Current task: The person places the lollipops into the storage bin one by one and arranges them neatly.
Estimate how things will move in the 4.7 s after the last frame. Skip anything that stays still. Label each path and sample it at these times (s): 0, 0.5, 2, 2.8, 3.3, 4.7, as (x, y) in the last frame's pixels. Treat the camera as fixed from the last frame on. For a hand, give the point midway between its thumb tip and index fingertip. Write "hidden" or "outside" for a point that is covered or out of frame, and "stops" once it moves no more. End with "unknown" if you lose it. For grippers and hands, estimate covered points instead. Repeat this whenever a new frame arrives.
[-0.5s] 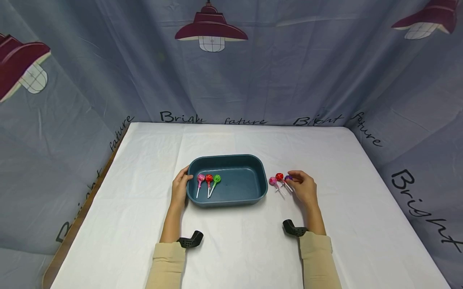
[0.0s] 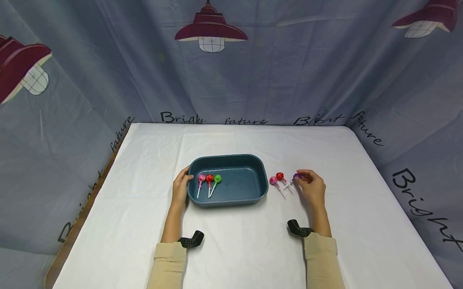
purple lollipop: (294, 178) (298, 173) (243, 166) (225, 175) (225, 178) (225, 180)
right hand: (303, 175) (309, 169) (251, 160) (231, 169) (230, 173) (229, 175)

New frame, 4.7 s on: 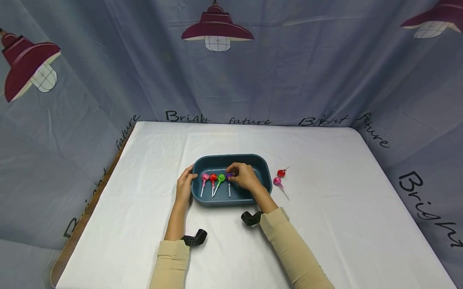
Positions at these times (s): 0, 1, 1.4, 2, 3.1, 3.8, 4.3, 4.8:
right hand: (233, 175) (233, 175) (238, 170) (270, 149) (294, 165) (287, 166) (286, 169) (286, 171)

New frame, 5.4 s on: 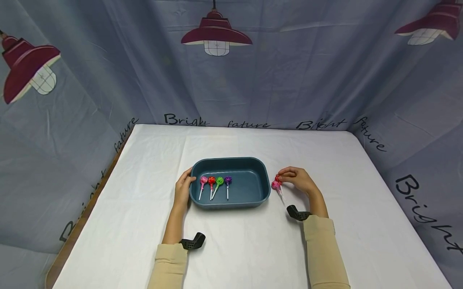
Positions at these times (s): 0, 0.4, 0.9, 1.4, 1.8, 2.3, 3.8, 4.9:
red lollipop: (279, 180) (281, 182) (285, 173) (264, 168) (247, 171) (236, 175) (235, 184) (236, 184)
right hand: (285, 176) (288, 175) (292, 167) (272, 162) (253, 164) (242, 170) (240, 177) (241, 175)

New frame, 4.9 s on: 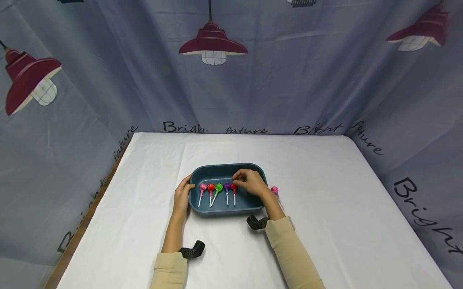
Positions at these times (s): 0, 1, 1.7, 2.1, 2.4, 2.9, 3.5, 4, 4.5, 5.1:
pink lollipop: (276, 192) (276, 192) (276, 192) (276, 192) (275, 193) (276, 193) (280, 192) (273, 177) (249, 176) (240, 177)
right hand: (240, 180) (275, 164) (280, 182) (280, 186) (279, 188) (280, 190) (284, 188) (278, 173) (254, 172) (244, 173)

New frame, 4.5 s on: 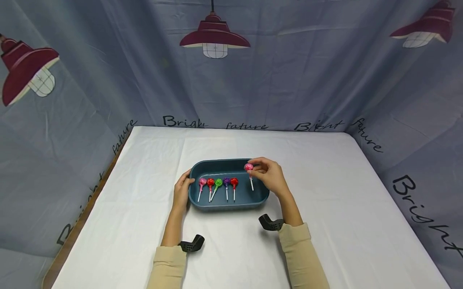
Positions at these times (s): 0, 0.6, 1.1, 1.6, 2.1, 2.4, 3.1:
pink lollipop: (250, 172) (240, 173) (241, 176) (242, 182) stops
right hand: (255, 168) (244, 169) (245, 172) (247, 177) stops

